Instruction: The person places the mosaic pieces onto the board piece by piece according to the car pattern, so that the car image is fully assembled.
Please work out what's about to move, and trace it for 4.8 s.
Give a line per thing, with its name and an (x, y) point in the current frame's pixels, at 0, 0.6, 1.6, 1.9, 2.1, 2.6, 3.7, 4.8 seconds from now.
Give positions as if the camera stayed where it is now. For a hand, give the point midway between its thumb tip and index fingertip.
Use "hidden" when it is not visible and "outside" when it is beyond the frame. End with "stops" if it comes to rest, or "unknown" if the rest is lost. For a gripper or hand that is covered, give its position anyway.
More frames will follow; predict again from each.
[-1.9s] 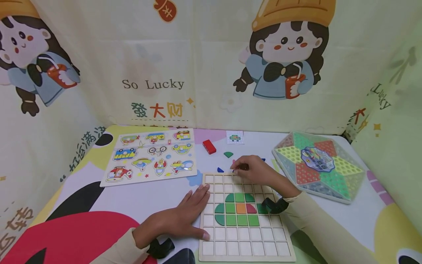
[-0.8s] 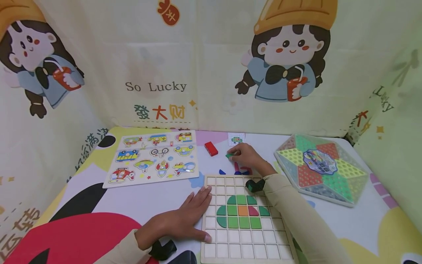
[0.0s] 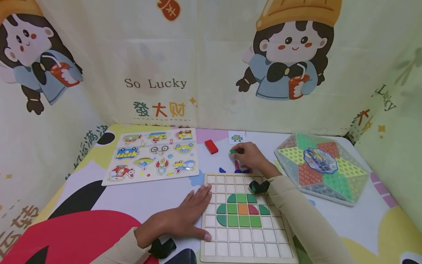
green quarter-circle mosaic piece: (233, 152) (237, 157) (252, 171) (256, 182) (258, 192) (261, 206) (265, 221) (265, 220)
right hand: (232, 155) (236, 158) (251, 174) (254, 186) (257, 194) (262, 208) (265, 221) (262, 186)

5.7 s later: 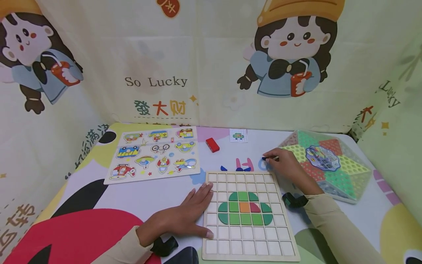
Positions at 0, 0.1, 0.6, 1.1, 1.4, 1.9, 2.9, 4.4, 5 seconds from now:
blue semicircle mosaic piece: (264, 158) (264, 158) (264, 159) (264, 160) (264, 160) (266, 161) (253, 189) (256, 234) (259, 235)
right hand: (267, 159) (267, 159) (266, 161) (265, 163) (266, 164) (266, 164) (252, 192) (256, 239) (257, 233)

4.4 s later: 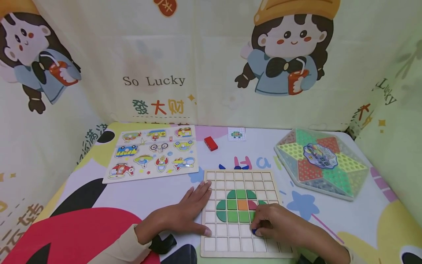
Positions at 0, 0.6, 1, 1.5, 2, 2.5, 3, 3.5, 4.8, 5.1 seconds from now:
blue semicircle mosaic piece: (245, 167) (245, 167) (245, 167) (245, 167) (245, 167) (246, 166) (246, 166) (247, 156) (252, 163) (249, 164)
right hand: (254, 237) (255, 231) (253, 202) (250, 177) (246, 168) (245, 169) (246, 169) (247, 159) (250, 162) (249, 163)

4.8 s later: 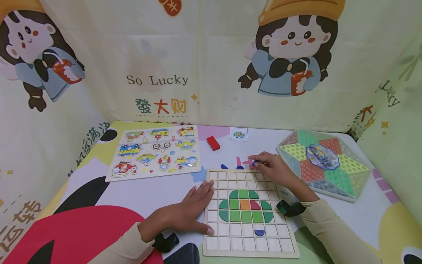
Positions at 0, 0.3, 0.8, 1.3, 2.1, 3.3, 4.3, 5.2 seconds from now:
blue semicircle mosaic piece: (255, 163) (252, 164) (254, 162) (255, 174) (254, 202) (257, 227) (260, 227) (260, 227)
right hand: (253, 162) (252, 163) (253, 162) (254, 173) (253, 204) (256, 231) (258, 227) (247, 184)

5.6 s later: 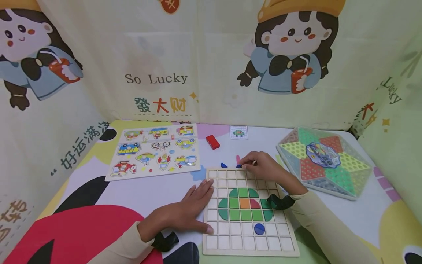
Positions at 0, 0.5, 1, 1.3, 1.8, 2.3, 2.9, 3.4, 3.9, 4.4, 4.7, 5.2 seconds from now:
blue semicircle mosaic piece: (239, 166) (239, 166) (239, 166) (238, 163) (238, 164) (238, 164) (240, 168) (237, 185) (235, 200) (234, 220) (234, 229) (234, 231)
right hand: (242, 167) (240, 168) (238, 168) (239, 163) (237, 165) (237, 165) (238, 173) (235, 188) (233, 204) (232, 226) (232, 234) (231, 234)

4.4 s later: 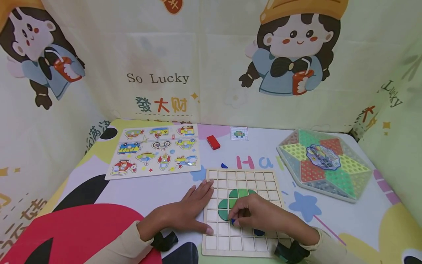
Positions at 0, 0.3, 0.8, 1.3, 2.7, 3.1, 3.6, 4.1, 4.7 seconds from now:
blue semicircle mosaic piece: (233, 221) (233, 229) stops
blue semicircle mosaic piece: (224, 166) (224, 166) (224, 166) (224, 166) (224, 166) (223, 166) (224, 166) (227, 166) (232, 158)
right hand: (232, 226) (232, 235) (230, 235) (229, 235) (225, 165) (222, 167) (222, 169) (224, 168) (228, 162)

